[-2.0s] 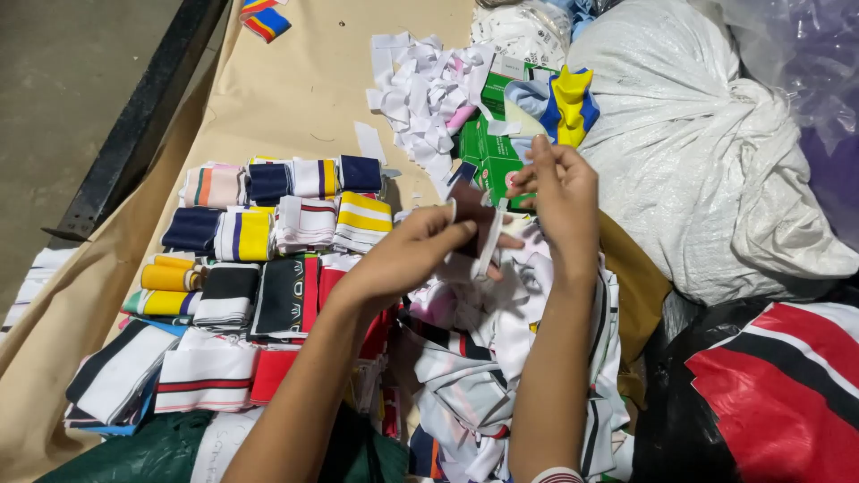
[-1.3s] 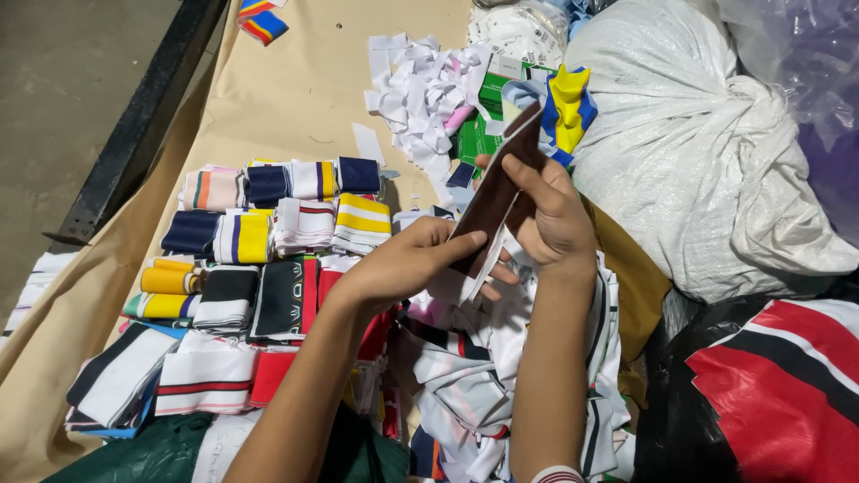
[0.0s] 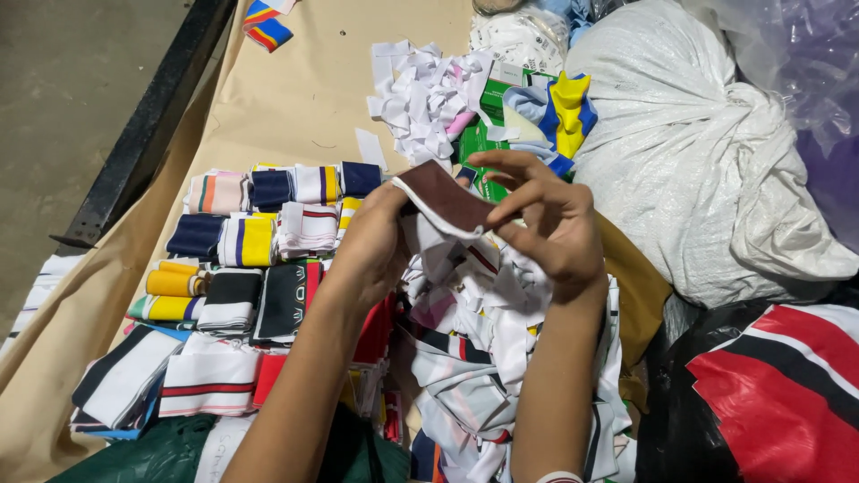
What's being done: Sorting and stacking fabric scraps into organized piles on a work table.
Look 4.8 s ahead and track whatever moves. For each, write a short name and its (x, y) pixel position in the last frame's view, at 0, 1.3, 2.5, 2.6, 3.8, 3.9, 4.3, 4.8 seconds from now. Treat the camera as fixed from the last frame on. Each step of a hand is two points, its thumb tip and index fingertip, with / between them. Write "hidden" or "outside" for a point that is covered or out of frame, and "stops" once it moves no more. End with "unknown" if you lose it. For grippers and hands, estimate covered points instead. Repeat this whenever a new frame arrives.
brown fabric strip with white edges: (443, 201) (410, 190) (355, 212) (352, 210) (353, 199) (355, 200) (368, 212) (364, 209)
left hand: (426, 170)/(448, 172) (396, 154)/(399, 117) (270, 151)/(265, 133) (264, 154)/(258, 136) (286, 145)/(287, 129) (291, 148)/(294, 131) (319, 161)/(325, 151) (305, 148)/(310, 154)
right hand: (483, 235)/(490, 219) (420, 208)/(442, 233) (389, 250)/(381, 266) (391, 249)/(382, 265) (401, 234)/(381, 212) (396, 241)/(376, 212) (397, 248)/(356, 209) (390, 229)/(384, 179)

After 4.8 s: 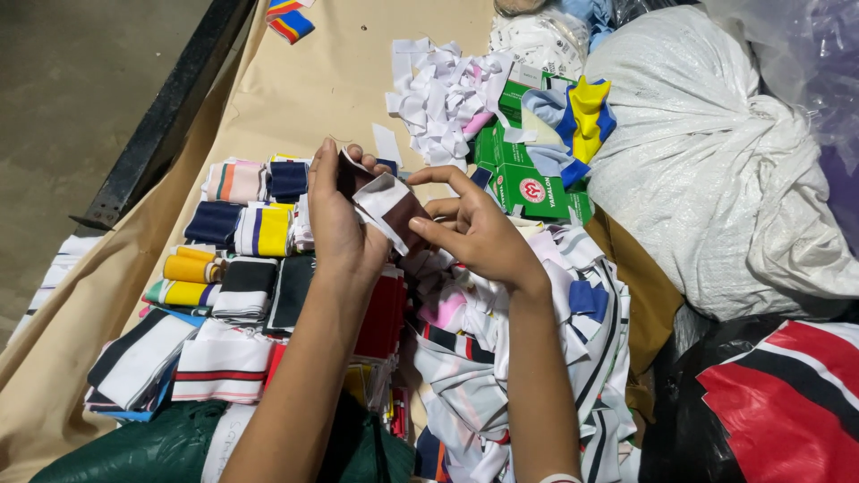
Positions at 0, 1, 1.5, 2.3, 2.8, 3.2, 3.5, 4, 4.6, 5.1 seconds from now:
brown fabric strip with white edges: (384, 205) (438, 180) (443, 171) (451, 155) (412, 167) (412, 165) (438, 180) (414, 172) (224, 166) (220, 186)
left hand: (328, 142)/(333, 148) (407, 158)/(437, 130) (425, 159)/(440, 135) (444, 167)/(449, 146) (397, 173)/(397, 155) (400, 172)/(400, 153) (421, 177)/(419, 162) (406, 158)/(395, 133) (403, 158)/(429, 170) (409, 164)/(433, 176)
right hand: (411, 227)/(406, 177) (457, 182)/(470, 165) (469, 191)/(482, 153) (455, 166)/(452, 159) (425, 255)/(418, 221) (479, 277)/(485, 263) (474, 164)/(455, 163) (443, 173)/(444, 166) (221, 158)/(231, 145) (226, 173)/(232, 171)

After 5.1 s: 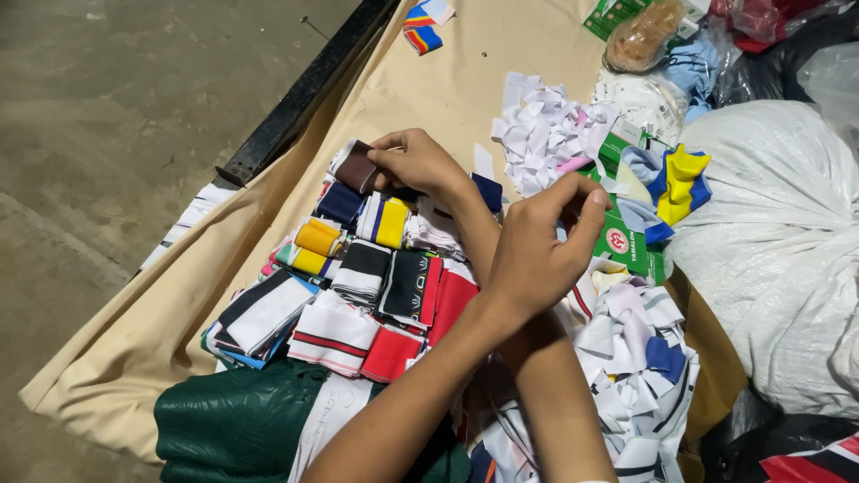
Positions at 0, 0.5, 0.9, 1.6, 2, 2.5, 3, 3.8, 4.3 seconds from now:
heap of mixed striped fabric scraps: (601, 376) (601, 376) (566, 386) (609, 385) (644, 392) (631, 383) (617, 375) (631, 383) (657, 374)
left hand: (596, 193)/(609, 207) (581, 190)/(591, 200) (577, 192)/(580, 205) (542, 402)/(566, 343) (599, 288)/(605, 275) (639, 376)/(583, 364) outside/(593, 463) (587, 311)/(566, 305) (571, 282)/(574, 260)
right hand: (369, 157)/(366, 155) (429, 168)/(435, 153) (545, 306)/(549, 264) (591, 297)/(598, 270) (592, 346)/(605, 313) (663, 365)/(668, 344) (560, 337)/(594, 278) (622, 345)/(621, 286) (705, 302)/(694, 279)

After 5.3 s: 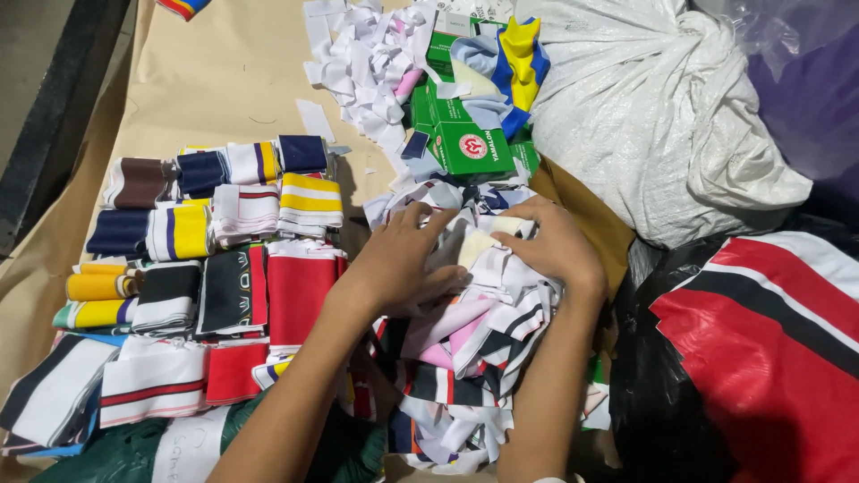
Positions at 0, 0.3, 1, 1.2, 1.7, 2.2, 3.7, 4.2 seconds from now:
heap of mixed striped fabric scraps: (472, 311) (473, 312) (472, 309) (471, 308) (478, 312) (481, 321) (488, 326) (493, 330)
left hand: (459, 271)/(455, 211) (447, 300)/(459, 273) (439, 279)/(439, 259) (453, 287)/(449, 239) (475, 347)/(479, 317) (459, 379)/(487, 268) (452, 279)/(464, 250) (479, 283)/(479, 261)
right hand: (495, 233)/(497, 218) (496, 246)/(491, 269) (514, 200)/(522, 186) (529, 183)/(536, 172) (439, 237)/(438, 188) (501, 239)/(511, 199) (525, 293)/(560, 270) (552, 294)/(537, 275)

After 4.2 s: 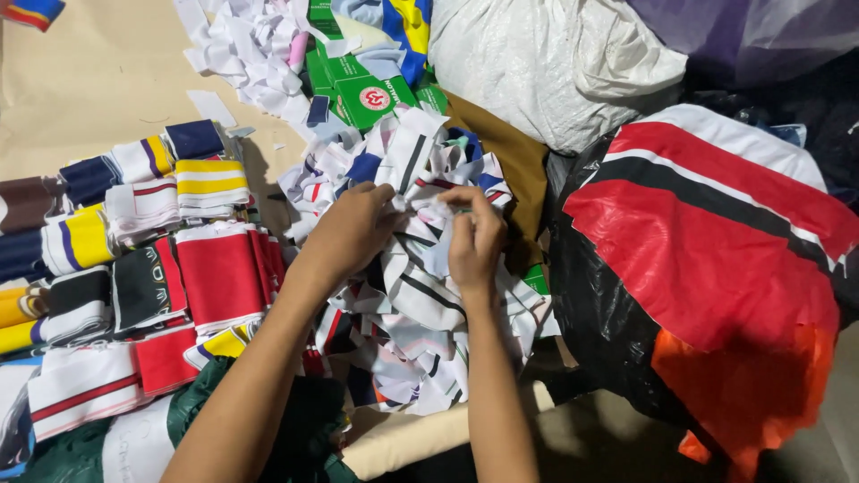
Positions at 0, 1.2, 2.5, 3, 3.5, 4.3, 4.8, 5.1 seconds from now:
white fabric strip with red and black stripe: hidden hidden hidden hidden (447, 208) (299, 128) (284, 127) (271, 129)
left hand: (396, 221)/(394, 201) (368, 186)/(352, 161) (388, 214)/(393, 192) (375, 195)/(381, 134) (441, 223)/(438, 201) (298, 124)/(264, 117) (268, 118)/(257, 107) (239, 106)/(250, 81)
right hand: (460, 214)/(442, 199) (419, 211)/(462, 174) (453, 205)/(478, 186) (493, 180)/(497, 179) (470, 188)/(473, 182) (346, 244)/(333, 215) (406, 226)/(400, 170) (322, 284)/(307, 252)

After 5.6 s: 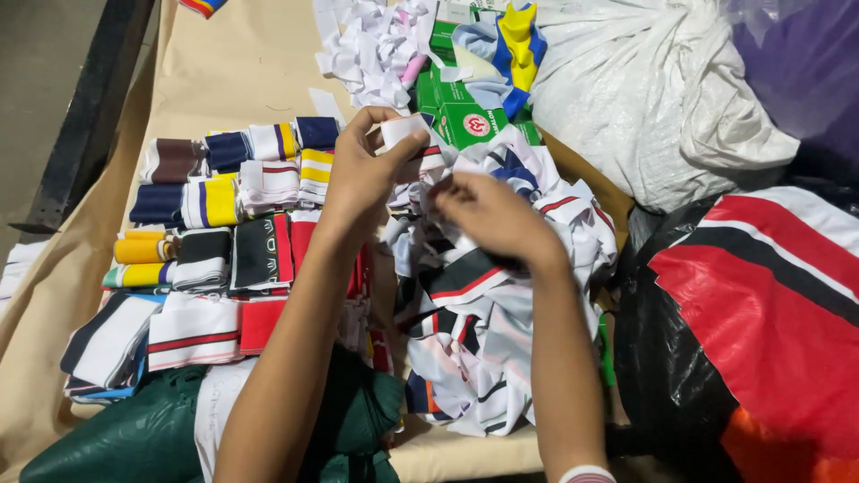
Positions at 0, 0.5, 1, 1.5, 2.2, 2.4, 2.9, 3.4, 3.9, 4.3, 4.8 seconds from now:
white fabric strip with red and black stripe: (413, 148) (411, 138) (451, 146) (423, 150) (446, 109) (419, 91) (413, 137) (423, 121) (346, 114) (339, 126) (349, 129)
left hand: (422, 133)/(407, 122) (398, 124)/(387, 115) (442, 162)/(432, 151) (412, 123)/(423, 138) (431, 163)/(428, 202) (408, 128)/(404, 144) (432, 156)/(432, 147) (460, 179)/(437, 202) (323, 79)/(349, 48) (284, 70)/(298, 40) (257, 77)/(274, 53)
right hand: (433, 205)/(429, 203) (421, 140)/(423, 137) (470, 90)/(466, 101) (453, 80)/(465, 66) (471, 52)/(438, 29) (464, 66)/(427, 73) (454, 99)/(420, 128) (530, 32)/(439, 49) (351, 160)/(354, 140) (395, 166)/(400, 170) (417, 151)/(412, 166)

